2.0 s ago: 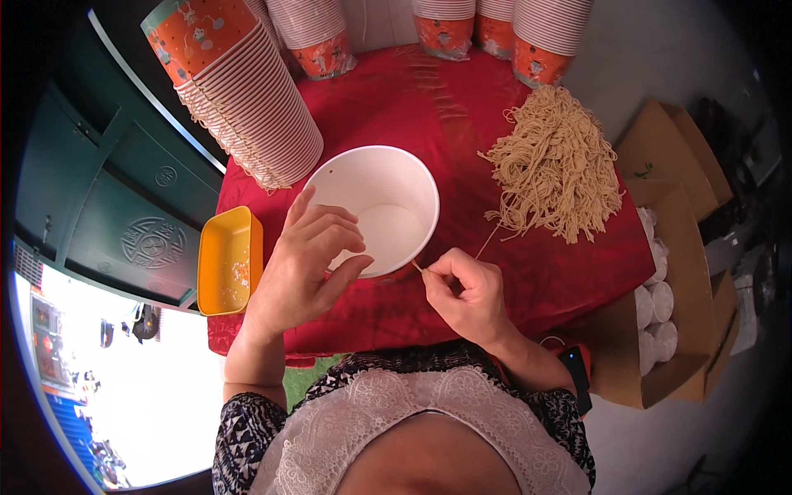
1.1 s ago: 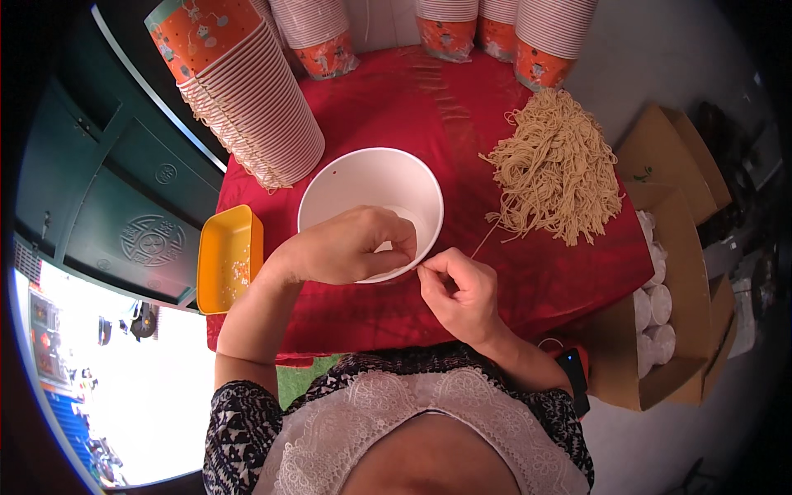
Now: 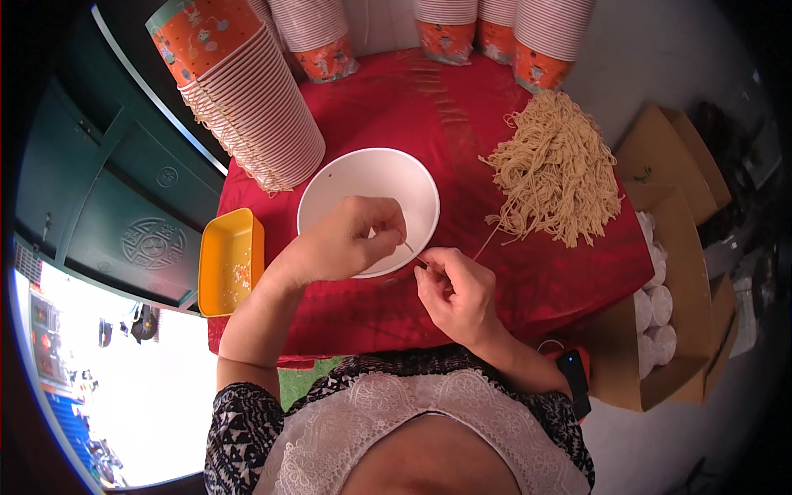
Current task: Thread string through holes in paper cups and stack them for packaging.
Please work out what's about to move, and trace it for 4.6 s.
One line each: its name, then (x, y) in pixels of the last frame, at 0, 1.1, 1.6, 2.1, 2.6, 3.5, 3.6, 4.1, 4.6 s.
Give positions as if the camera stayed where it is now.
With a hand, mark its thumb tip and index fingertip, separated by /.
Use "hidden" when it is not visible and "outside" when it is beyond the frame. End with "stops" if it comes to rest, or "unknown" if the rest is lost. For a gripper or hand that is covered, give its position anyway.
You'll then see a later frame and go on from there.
piece of tan string: (474, 257) (472, 262) (469, 262) (481, 213) (427, 234) stops
left hand: (394, 243)/(399, 242) (396, 251)/(379, 257) (414, 253)/(406, 262) (418, 259)/(420, 254) (416, 251)/(414, 252) (415, 257)/(410, 248) (416, 259)/(410, 250) (410, 251)/(409, 241) (415, 252)/(407, 245)
right hand: (418, 271)/(427, 265) (428, 276)/(432, 275) (420, 279)/(421, 273) (447, 248)/(432, 250) (431, 254)/(429, 231) (436, 238)/(438, 230) (432, 240)/(434, 234) (433, 243)/(436, 238) (427, 252)/(425, 238)

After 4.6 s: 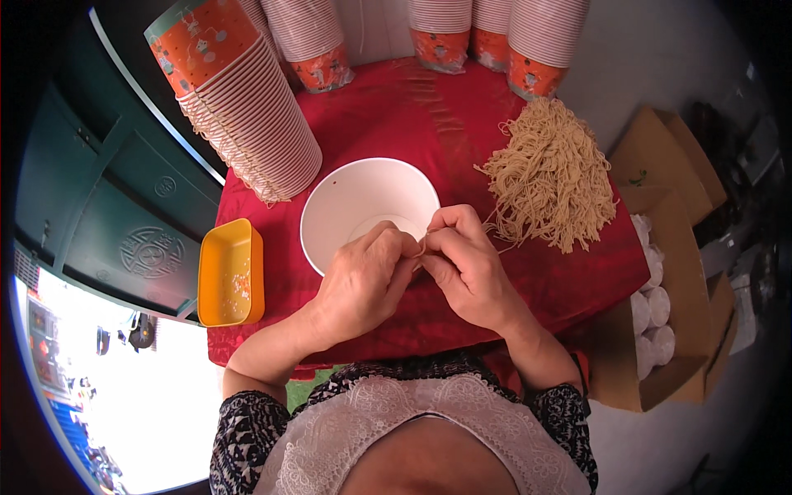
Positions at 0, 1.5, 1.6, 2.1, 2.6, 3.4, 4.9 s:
piece of tan string: (423, 246) (433, 257) (439, 254) (440, 238) (425, 257) (418, 259) (433, 276)
left hand: (413, 262)/(405, 255) (398, 240)/(396, 240) (396, 239)/(396, 238) (401, 238)/(399, 238) (402, 252)/(400, 246) (406, 261)/(400, 254) (391, 263)/(397, 262)
right hand: (424, 262)/(422, 248) (441, 287)/(444, 283) (446, 292)/(453, 285) (430, 272)/(438, 265) (431, 257)/(435, 254) (421, 258)/(423, 254) (436, 283)/(439, 274)

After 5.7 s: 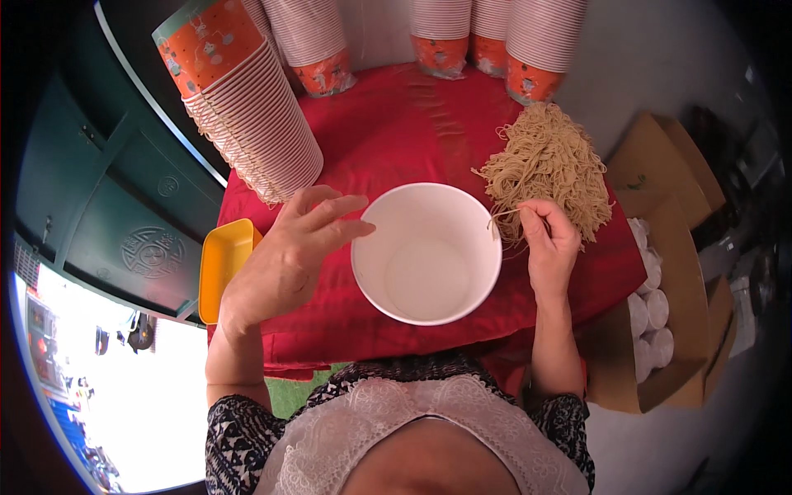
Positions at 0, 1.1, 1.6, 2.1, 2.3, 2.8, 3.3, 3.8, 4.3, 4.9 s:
orange paper cup with white inside: (426, 254) (374, 226) stops
piece of tan string: (507, 212) (447, 221) (434, 221) (438, 233) stops
left hand: (337, 257)/(363, 232) (437, 318)/(442, 292) (419, 310)/(426, 299) (389, 261)/(391, 235) (377, 248)/(374, 236) (380, 253)/(380, 245) (398, 273)/(416, 253) (396, 274)/(389, 276) (406, 264)/(408, 267) (414, 250)/(407, 255)
right hand: (524, 208)/(520, 206) (538, 247)/(518, 247) (466, 296)/(465, 274) (437, 293)/(444, 294) (436, 295)/(444, 298) (432, 287)/(441, 293) (426, 279)/(434, 279) (424, 284)/(430, 277) (419, 279)/(421, 273) (419, 281)/(422, 274)

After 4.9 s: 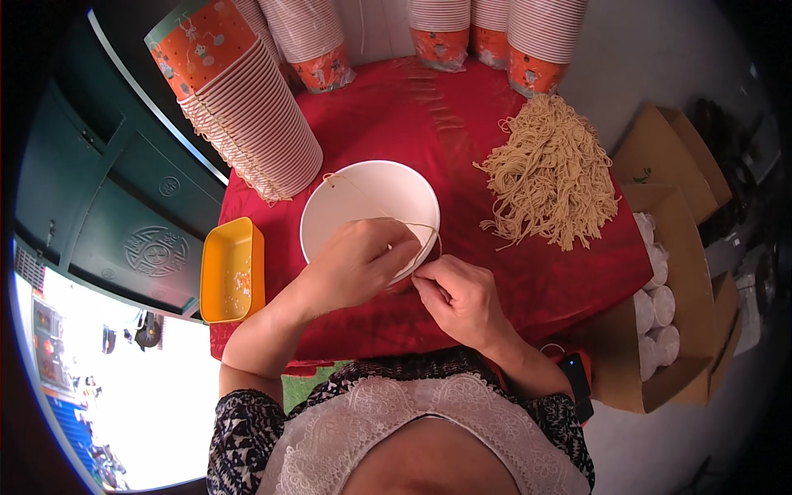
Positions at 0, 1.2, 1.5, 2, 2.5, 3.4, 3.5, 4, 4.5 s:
piece of tan string: (433, 229) (440, 234) (425, 258) (423, 243) (413, 243) (420, 247) (419, 247) (414, 257) (410, 263)
left hand: (413, 248)/(406, 253) (418, 259)/(416, 256) (421, 261)/(423, 260) (421, 266)/(418, 259) (414, 266)/(410, 257) (415, 264)/(406, 260) (416, 264)/(407, 260) (404, 257)/(401, 253) (398, 248)/(393, 247)
right hand: (419, 279)/(421, 273) (470, 255)/(460, 258) (433, 236)/(420, 241) (440, 261)/(445, 249) (428, 273)/(432, 272) (427, 256)/(417, 244) (426, 257)/(419, 247) (427, 271)/(432, 265) (435, 273)/(437, 271)

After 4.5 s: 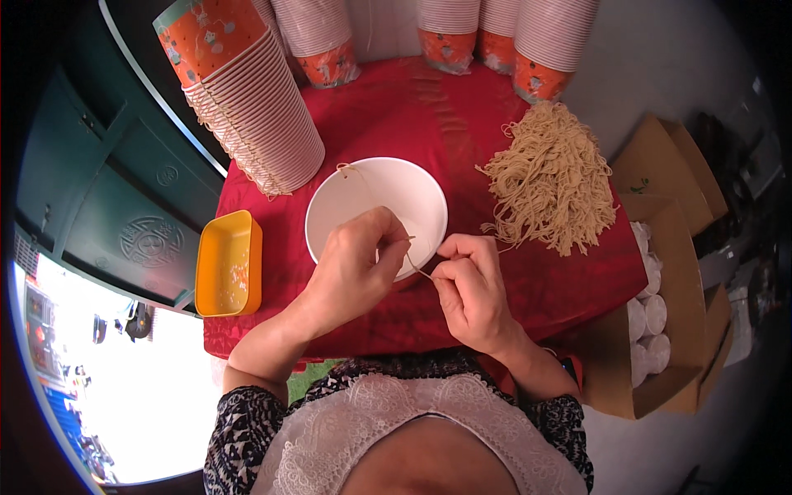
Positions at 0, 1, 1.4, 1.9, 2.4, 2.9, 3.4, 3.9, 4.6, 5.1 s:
orange paper cup with white inside: (376, 220) (383, 225) (382, 224) (379, 223) (379, 223) (379, 223) (377, 216) (369, 168) (103, 109) (169, 10)
piece of tan string: (413, 262) (419, 248) (410, 246) (400, 232) (395, 227) (428, 230) (423, 212) (459, 230) (132, 143) (178, 61)
left hand: (401, 247)/(397, 246) (403, 287)/(410, 282) (404, 282)/(411, 273) (407, 273)/(409, 266) (412, 285)/(413, 277) (403, 287)/(406, 287) (369, 276)/(366, 250) (337, 276)/(318, 244) (55, 167)/(54, 158) unknown
right hand: (437, 274)/(440, 272) (430, 269)/(441, 259) (424, 279)/(428, 270) (429, 278)/(431, 277) (426, 274)/(433, 273) (448, 239)/(455, 239) (444, 254)/(430, 239) (443, 230)/(452, 225) (451, 241)/(443, 225) (483, 247)/(475, 245)

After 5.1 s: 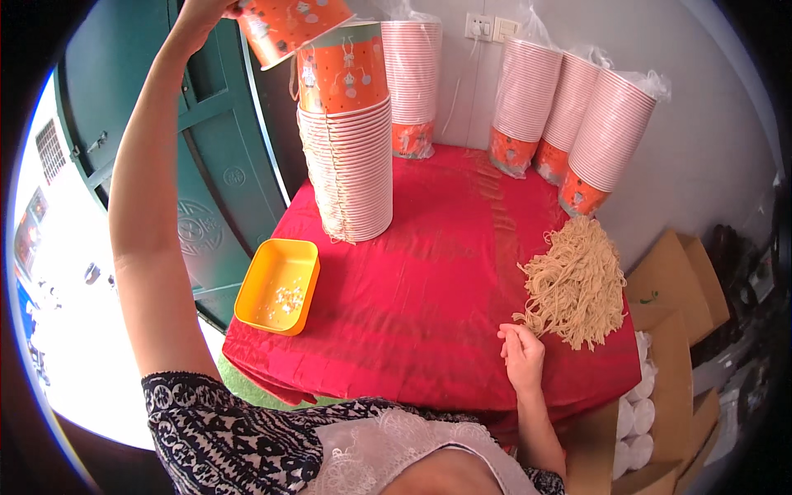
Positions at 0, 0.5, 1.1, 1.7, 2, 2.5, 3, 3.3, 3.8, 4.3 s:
orange paper cup with white inside: (292, 25) (334, 36) (337, 52) (337, 59) (335, 64) (337, 64) (337, 64) (342, 64) (430, 68) (419, 65)
piece of tan string: (292, 82) (302, 93) (313, 104) hidden hidden hidden hidden hidden hidden hidden
stack of paper cups with string handles: (346, 142) (346, 142) (346, 142) (346, 142) (346, 142) (346, 142) (344, 141) (343, 140) (435, 162) (467, 181)
left hand: outside outside (303, 16)/(305, 15) (303, 24)/(303, 26) (304, 28)/(304, 30) (243, 55)/(257, 60) (321, 151)/(339, 156) (315, 146)/(340, 156) (377, 147)/(408, 159) (378, 228)/(385, 208)

